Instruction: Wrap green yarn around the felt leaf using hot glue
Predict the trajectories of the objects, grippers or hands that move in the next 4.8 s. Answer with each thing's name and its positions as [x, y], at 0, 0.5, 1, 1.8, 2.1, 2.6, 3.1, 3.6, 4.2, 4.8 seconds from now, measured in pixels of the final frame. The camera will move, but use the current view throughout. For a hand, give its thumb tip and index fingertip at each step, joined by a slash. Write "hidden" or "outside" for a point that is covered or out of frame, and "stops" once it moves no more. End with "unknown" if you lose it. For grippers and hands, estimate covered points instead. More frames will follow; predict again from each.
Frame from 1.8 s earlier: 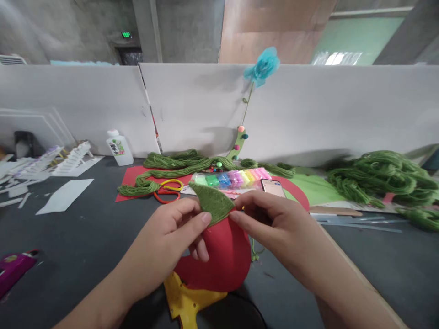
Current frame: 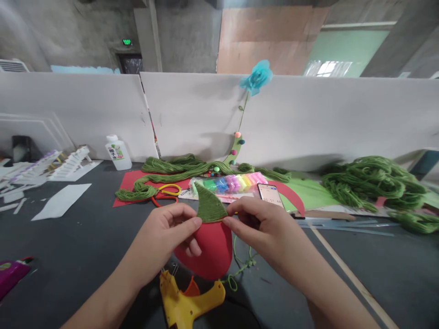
red crescent cutout with green yarn-wrapped tip: [213, 236] [208, 258] [196, 247] [178, 233] [164, 226] [160, 218] [168, 224] [168, 227] [167, 230] [169, 231]
yellow hot glue gun: [184, 305] [184, 305] [184, 305] [184, 305] [184, 305] [167, 304] [175, 270] [186, 228] [186, 231] [188, 233]
loose green yarn strand: [240, 260] [247, 254] [230, 258] [206, 220] [192, 230] [203, 250] [194, 243] [189, 244] [188, 240] hidden
left hand: [203, 218]/[201, 227] [196, 234]/[193, 240] [194, 230]/[187, 237] [176, 210]/[173, 216] [166, 202]/[162, 207] [159, 198]/[156, 202] [166, 204]/[162, 210] [166, 206]/[163, 213] stops
right hand: [227, 218]/[230, 225] [219, 219]/[224, 230] [211, 220]/[214, 228] [210, 220]/[207, 225] [207, 246]/[197, 246] [194, 306]/[185, 295] unknown

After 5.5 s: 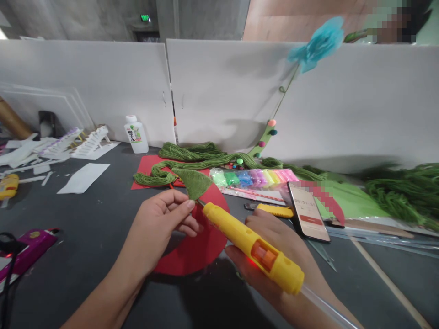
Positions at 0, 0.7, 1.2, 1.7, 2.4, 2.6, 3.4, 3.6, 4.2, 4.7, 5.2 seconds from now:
red crescent cutout with green yarn-wrapped tip: [200, 228] [201, 226] [201, 221] [195, 219] [212, 233] [177, 213] [180, 200] [199, 209] [224, 240] [226, 253] [229, 262]
yellow hot glue gun: [252, 247] [256, 242] [257, 233] [280, 215] [271, 233] [252, 243] [207, 270] [253, 277] stops
loose green yarn strand: hidden [241, 276] [229, 245] [232, 250] [239, 258] [226, 245] [266, 243] [213, 241] [233, 240] [241, 241] [246, 236]
left hand: [197, 200]/[193, 206] [198, 200]/[194, 205] [196, 199]/[191, 205] [191, 195]/[185, 200] [202, 208]/[197, 214] [177, 192]/[172, 195] [178, 186]/[171, 188] [193, 196]/[188, 202] [223, 231]/[219, 239] [220, 228]/[215, 239] [220, 233]/[215, 243]
right hand: [230, 239]/[253, 260] [232, 239]/[258, 259] [236, 230]/[258, 248] [245, 222]/[250, 212] [243, 228]/[248, 224] unknown

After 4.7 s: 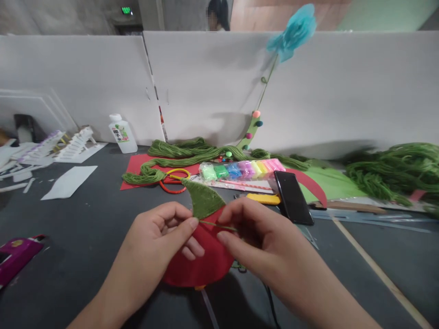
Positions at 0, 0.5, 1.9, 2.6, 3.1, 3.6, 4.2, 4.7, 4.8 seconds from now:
red crescent cutout with green yarn-wrapped tip: [207, 239] [210, 248] [208, 260] [206, 263] [205, 264] [205, 272] [209, 267] [210, 263] [213, 258]
loose green yarn strand: [221, 227] [227, 222] [241, 262] [240, 265] [240, 266] [241, 264] [243, 260] [249, 258] [251, 254]
left hand: [201, 217]/[198, 227] [202, 222]/[198, 231] [205, 237]/[214, 235] [208, 240]/[217, 231] [210, 239]/[212, 241] [208, 242]/[209, 242] [203, 228]/[194, 240] [211, 235]/[210, 234] [210, 233]/[206, 233]
right hand: [223, 231]/[223, 228] [236, 222]/[237, 227] [230, 233]/[233, 242] [226, 236]/[231, 247] [224, 234]/[227, 245] [224, 231]/[223, 242] [221, 222]/[224, 234] [220, 222]/[226, 231] [223, 216]/[228, 225]

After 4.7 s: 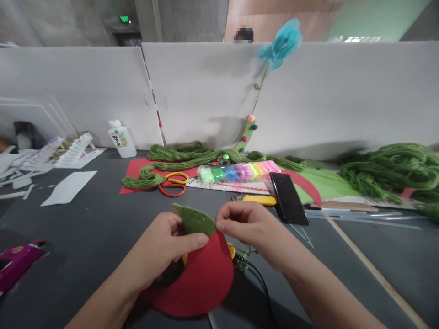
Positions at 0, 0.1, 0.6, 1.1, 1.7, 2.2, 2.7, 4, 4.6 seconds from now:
red crescent cutout with green yarn-wrapped tip: [207, 261] [209, 257] [212, 257] [199, 268] [203, 262] [200, 254] [201, 253] [163, 221] [148, 207]
yellow hot glue gun: [231, 251] [231, 251] [231, 251] [231, 251] [231, 251] [231, 251] [231, 251] [188, 264] [219, 261]
loose green yarn strand: [243, 256] [245, 252] [246, 253] [242, 264] [246, 265] [244, 264] [243, 264] [242, 243] [171, 210]
right hand: [216, 222]/[222, 231] [219, 217]/[224, 225] [220, 214]/[224, 221] [210, 229]/[213, 234] [215, 220]/[217, 225] [214, 219]/[217, 226] [214, 218]/[216, 226] [202, 266]/[194, 257] [222, 307]/[207, 273]

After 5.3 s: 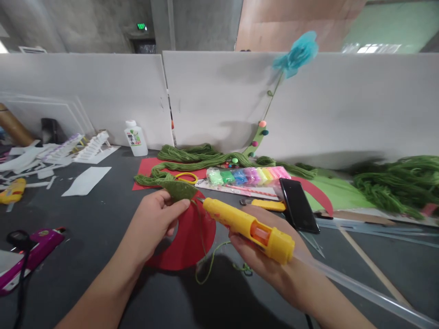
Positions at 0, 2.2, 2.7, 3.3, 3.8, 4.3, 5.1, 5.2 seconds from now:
red crescent cutout with green yarn-wrapped tip: [189, 228] [189, 228] [189, 229] [180, 228] [181, 239] [199, 240] [205, 252] [204, 255]
yellow hot glue gun: hidden [245, 230] [248, 227] [256, 200] [232, 227] [231, 217] stops
loose green yarn strand: [209, 265] [207, 263] [206, 263] [207, 267] [207, 271] [210, 240] [237, 223] [234, 229]
left hand: [189, 200]/[177, 209] [189, 201]/[178, 211] [190, 201]/[180, 210] [182, 199]/[169, 208] [185, 204]/[175, 209] [203, 214]/[198, 223] [209, 223]/[203, 232] [210, 223]/[207, 232]

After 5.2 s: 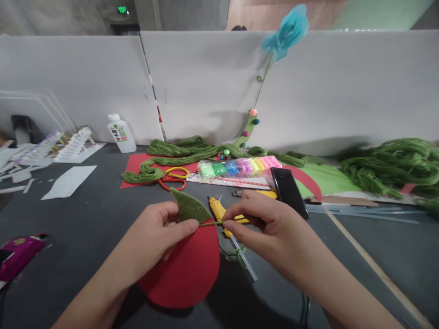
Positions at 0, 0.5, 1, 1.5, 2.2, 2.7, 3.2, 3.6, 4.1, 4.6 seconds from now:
red crescent cutout with green yarn-wrapped tip: [192, 251] [197, 269] [199, 270] [202, 274] [200, 266] [212, 269] [213, 269] [207, 261] [206, 231] [207, 235]
loose green yarn strand: [222, 223] [224, 225] [225, 229] [225, 240] [241, 261] [246, 252] [242, 264] [210, 251] [203, 246] [207, 235]
left hand: [198, 218]/[195, 228] [206, 227]/[208, 232] [206, 242]/[213, 232] [206, 248]/[213, 234] [205, 227]/[210, 227] [206, 249]/[209, 237] [201, 251]/[202, 247] [202, 228]/[212, 204] [204, 223]/[212, 198] [201, 219]/[214, 202]
right hand: [230, 219]/[228, 226] [230, 222]/[230, 231] [230, 225]/[225, 231] [227, 236]/[223, 239] [219, 230]/[221, 234] [218, 220]/[223, 226] [215, 230]/[220, 235] [207, 247]/[219, 254] [209, 240]/[212, 251] [219, 234]/[216, 238]

